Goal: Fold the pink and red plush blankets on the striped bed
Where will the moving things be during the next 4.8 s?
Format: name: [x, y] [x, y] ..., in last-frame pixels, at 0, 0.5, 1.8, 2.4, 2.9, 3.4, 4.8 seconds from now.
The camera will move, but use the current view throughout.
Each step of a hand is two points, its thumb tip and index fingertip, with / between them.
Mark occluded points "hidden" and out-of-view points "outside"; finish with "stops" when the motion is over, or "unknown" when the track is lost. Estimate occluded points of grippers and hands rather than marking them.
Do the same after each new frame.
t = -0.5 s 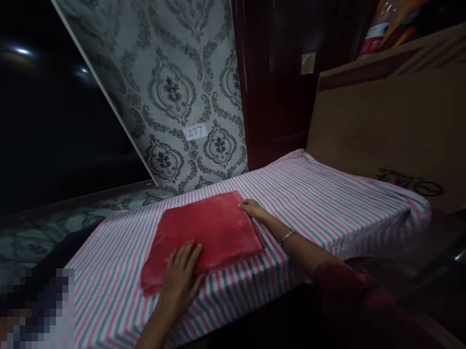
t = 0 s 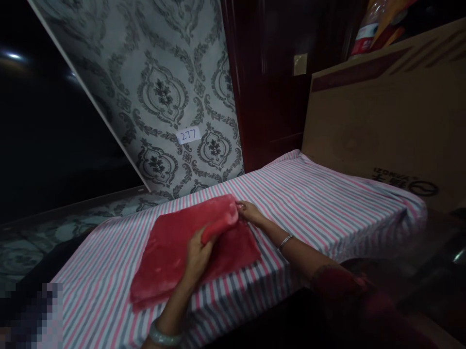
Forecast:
red-pink plush blanket: [194, 246] [194, 245] [206, 243] [203, 246] [202, 244] [199, 244] [218, 245]
left hand: [214, 234]/[217, 226] [215, 236]/[218, 223] [144, 304]/[150, 273] [144, 290]/[150, 288] [141, 287]/[150, 282] [150, 253]/[146, 268] [171, 222]/[171, 221]
right hand: [236, 212]/[233, 205] [231, 194]/[228, 194] [243, 244]/[247, 243] [250, 248]/[253, 245] [253, 247]/[257, 252] [241, 222]/[242, 227] unknown

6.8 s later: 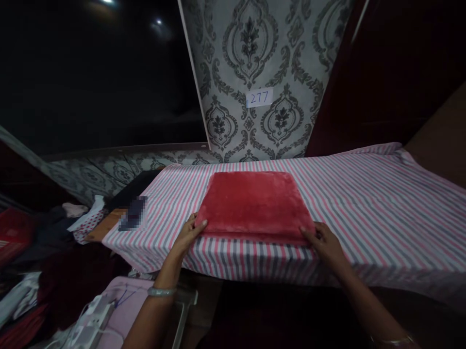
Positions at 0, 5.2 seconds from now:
left hand: [207, 220]/[209, 215] [263, 231]/[275, 216]
right hand: [300, 226]/[303, 230] [293, 185]/[292, 181]

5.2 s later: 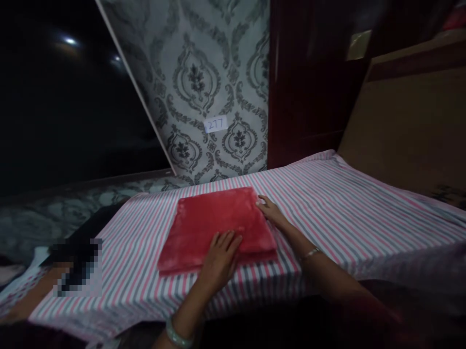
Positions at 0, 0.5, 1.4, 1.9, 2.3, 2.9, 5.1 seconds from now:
left hand: [232, 257]/[242, 238] [172, 269]/[171, 246] [174, 267]/[170, 249] [159, 265]/[165, 253] [162, 266]/[169, 255] [167, 253]/[170, 250] [184, 205]/[180, 207]
right hand: [257, 202]/[257, 197] [266, 238]/[268, 223] [267, 251]/[263, 233] [268, 248]/[269, 234] [260, 250]/[258, 243] [263, 249]/[266, 250] [248, 195]/[252, 196]

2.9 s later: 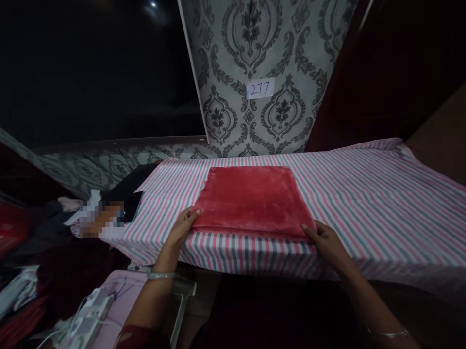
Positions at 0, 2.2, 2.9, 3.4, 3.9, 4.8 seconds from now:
left hand: [203, 210]/[202, 208] [213, 172]/[209, 173] unknown
right hand: [299, 225]/[297, 227] [281, 172]/[284, 174] [283, 170]/[289, 172] [281, 172]/[282, 173] unknown

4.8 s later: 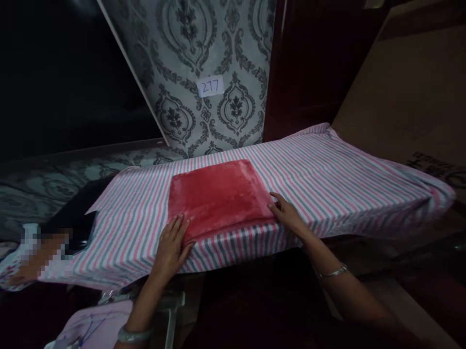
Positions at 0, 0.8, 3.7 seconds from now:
left hand: [190, 240]/[189, 220] [258, 221]/[252, 197] [168, 202]/[167, 204]
right hand: [268, 204]/[268, 194] [265, 197]/[268, 191] [251, 182]/[250, 177]

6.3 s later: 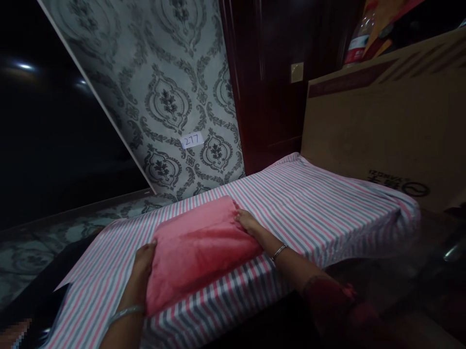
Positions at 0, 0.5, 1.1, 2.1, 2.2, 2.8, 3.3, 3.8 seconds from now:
right hand: [230, 219]/[232, 216] [246, 227]/[242, 224] [255, 240]/[256, 246] [255, 249]/[254, 253] [254, 249]/[254, 251] [253, 245]/[250, 241] stops

